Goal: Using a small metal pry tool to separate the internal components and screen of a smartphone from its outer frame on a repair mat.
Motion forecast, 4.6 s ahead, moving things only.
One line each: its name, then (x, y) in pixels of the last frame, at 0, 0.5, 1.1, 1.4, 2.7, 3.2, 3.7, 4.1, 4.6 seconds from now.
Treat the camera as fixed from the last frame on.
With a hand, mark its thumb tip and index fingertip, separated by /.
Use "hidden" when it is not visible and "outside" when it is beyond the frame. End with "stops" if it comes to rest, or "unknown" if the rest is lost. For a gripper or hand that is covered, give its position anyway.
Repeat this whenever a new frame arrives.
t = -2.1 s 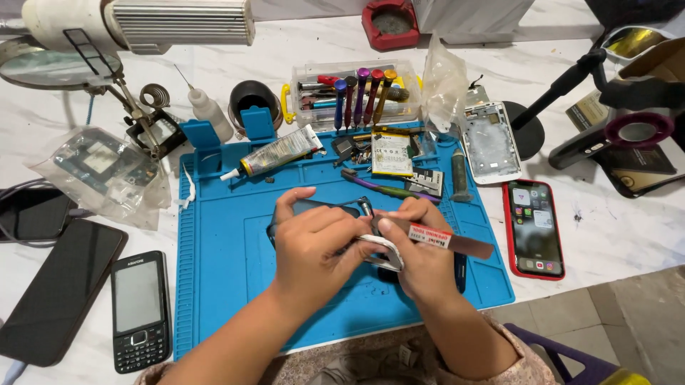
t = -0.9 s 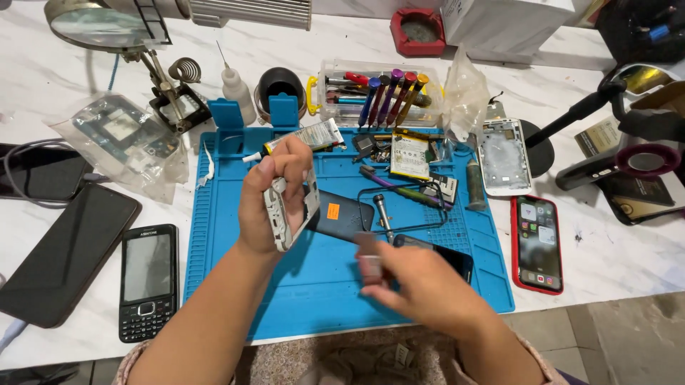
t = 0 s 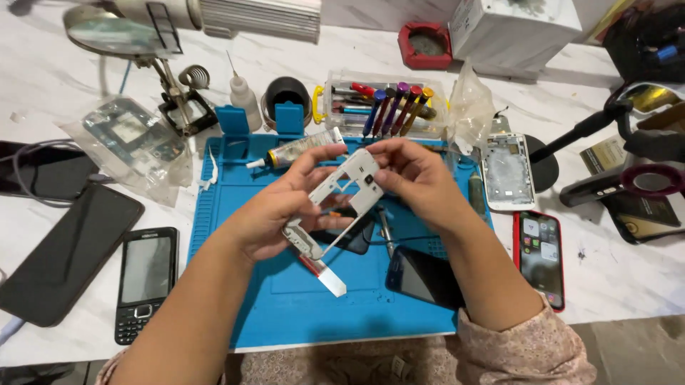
white phone outer frame: (335, 203) (319, 155) (369, 218) (366, 218) (357, 213) (354, 225) (346, 233) (339, 251) (345, 236)
black smartphone screen assembly: (426, 278) (423, 274) (427, 229) (389, 229) (375, 222) (372, 229) (361, 234) (363, 249) (368, 240)
left hand: (315, 215)/(339, 155) (303, 148)/(300, 118) (362, 190)/(390, 202) (365, 195)/(386, 194) (347, 200)/(325, 152) (332, 209)/(333, 156) (341, 203)/(350, 165) (344, 228)/(361, 180) (350, 217)/(356, 171)
right hand: (374, 174)/(370, 147) (422, 303)/(416, 250) (379, 257)/(439, 269) (383, 286)/(368, 244) (368, 290)/(366, 250) (362, 269)/(390, 281) (364, 279)/(374, 282) (349, 305)/(369, 295) (353, 295)/(359, 259)

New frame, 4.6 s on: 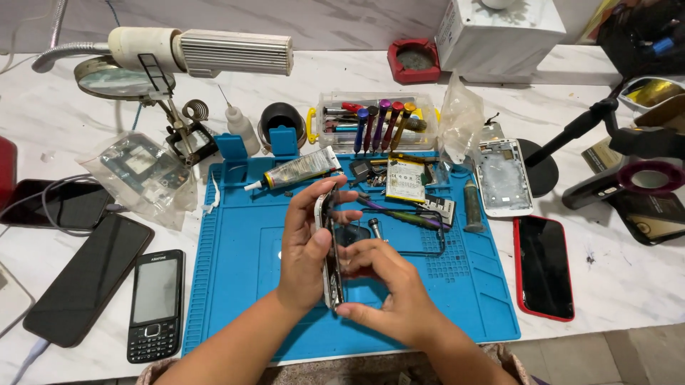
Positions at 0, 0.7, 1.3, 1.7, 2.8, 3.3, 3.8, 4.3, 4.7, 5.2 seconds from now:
black smartphone screen assembly: (334, 252) (338, 251) (332, 246) (328, 244) (357, 243) (361, 229) (365, 229) (332, 240) (327, 242) (325, 245)
left hand: (323, 232)/(331, 189) (337, 234)/(337, 187) (321, 217)/(313, 187) (310, 205)/(313, 191) (317, 199)/(355, 184) (305, 200)/(328, 188) (305, 201)/(326, 191) (298, 202)/(320, 190) (291, 207)/(314, 188) (298, 212)/(309, 194)
right hand: (337, 308)/(345, 273) (336, 310)/(344, 248) (335, 297)/(363, 302) (328, 301)/(359, 301) (366, 311)/(363, 283) (387, 286)/(382, 257) (393, 286)/(393, 255) (358, 290)/(345, 270) (352, 289)/(341, 268) (328, 316)/(338, 268)

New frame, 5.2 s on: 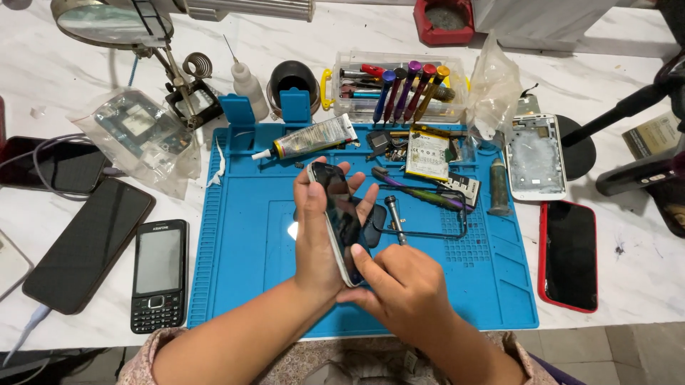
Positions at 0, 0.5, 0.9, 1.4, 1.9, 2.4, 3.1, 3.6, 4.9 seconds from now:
white phone outer frame: (331, 232) (344, 236) (373, 211) (394, 247) (411, 271) (413, 276) (422, 289) (396, 228) (430, 242)
black smartphone screen assembly: (340, 224) (364, 231) (378, 224) (394, 254) (411, 277) (412, 282) (421, 295) (400, 244) (430, 248)
left hand: (312, 187)/(324, 167) (344, 218)/(373, 162) (380, 232)/(391, 185) (392, 266)/(410, 231) (410, 288)/(420, 258) (416, 289)/(428, 260) (427, 301)/(435, 280) (387, 239)/(404, 226) (425, 254)/(422, 242)
right hand: (341, 299)/(353, 249) (350, 275)/(371, 276) (359, 258)/(376, 275) (442, 281)/(444, 250) (436, 277)/(421, 259) (435, 277)/(426, 267) (450, 293)/(439, 276) (406, 274)/(432, 224) (438, 253)/(427, 235)

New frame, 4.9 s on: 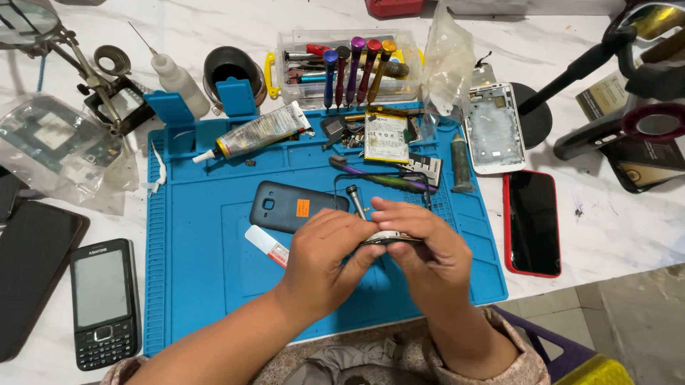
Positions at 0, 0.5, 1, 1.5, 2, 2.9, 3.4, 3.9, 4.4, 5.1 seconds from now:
white phone outer frame: (387, 235) (393, 260) (394, 257) (318, 179) (308, 183) (329, 224) (312, 212) (313, 210) (318, 211) (325, 218)
flat metal pry tool with red label: (273, 250) (273, 250) (273, 250) (273, 250) (277, 284) (432, 304) (398, 287) (350, 286) (359, 286) (411, 311)
black smartphone screen assembly: (387, 242) (393, 265) (392, 262) (314, 193) (303, 186) (327, 230) (308, 216) (309, 214) (315, 217) (329, 235)
left hand: (382, 249)/(381, 234) (382, 268)/(388, 253) (381, 261)/(390, 247) (293, 172)/(306, 164) (272, 160)/(289, 141) (332, 210)/(330, 186) (306, 190)/(303, 172) (308, 190)/(304, 176) (324, 203)/(310, 179) (343, 233)/(318, 205)
right hand: (395, 247)/(383, 227) (404, 268)/(395, 254) (405, 266)/(398, 250) (340, 266)/(354, 252) (310, 281)/(299, 263) (389, 251)/(408, 248) (366, 244)/(380, 241) (350, 241)/(352, 251) (362, 253)/(368, 256) (378, 248)/(393, 256)

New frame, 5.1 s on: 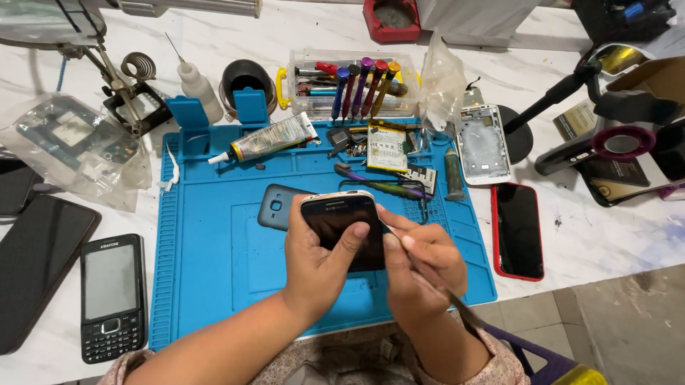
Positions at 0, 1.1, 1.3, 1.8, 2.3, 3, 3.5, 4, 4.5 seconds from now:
white phone outer frame: (342, 214) (349, 214) (344, 207) (345, 213) (350, 205) (385, 214) (385, 223) (376, 228) (377, 242)
flat metal pry tool with red label: (433, 278) (437, 281) (416, 305) (420, 279) (472, 287) (441, 256) (446, 270) (436, 264) (431, 281)
black smartphone screen assembly: (346, 230) (351, 230) (346, 223) (342, 224) (352, 223) (385, 220) (385, 228) (376, 234) (377, 247)
left hand: (360, 226)/(335, 203) (375, 247)/(336, 213) (376, 244)/(335, 209) (385, 254)/(332, 205) (388, 246)/(334, 200) (358, 226)/(381, 210) (365, 223)/(381, 214) (365, 224)/(381, 222) (369, 243)/(374, 244)
right hand: (390, 241)/(406, 247) (397, 251)/(414, 253) (384, 257)/(388, 263) (389, 260)/(410, 271) (430, 253)/(444, 256) (411, 214)/(402, 208) (407, 225)/(401, 220) (395, 231)/(393, 230) (392, 251)/(386, 243)

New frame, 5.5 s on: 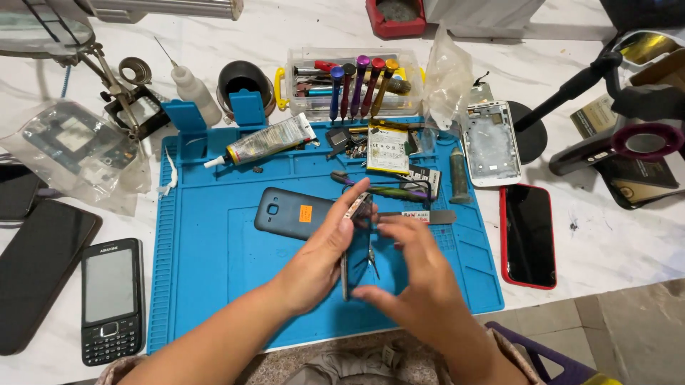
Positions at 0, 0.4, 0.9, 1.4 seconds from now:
white phone outer frame: (349, 237) (367, 239) (365, 245) (354, 240)
black smartphone screen assembly: (355, 237) (374, 241) (373, 247) (400, 259)
left hand: (345, 218)/(366, 184) (374, 281)/(382, 196) (368, 288)/(380, 205) (328, 272)/(360, 185)
right hand: (352, 294)/(380, 231) (348, 289)/(381, 232) (360, 292)/(388, 236) (376, 304)/(412, 253)

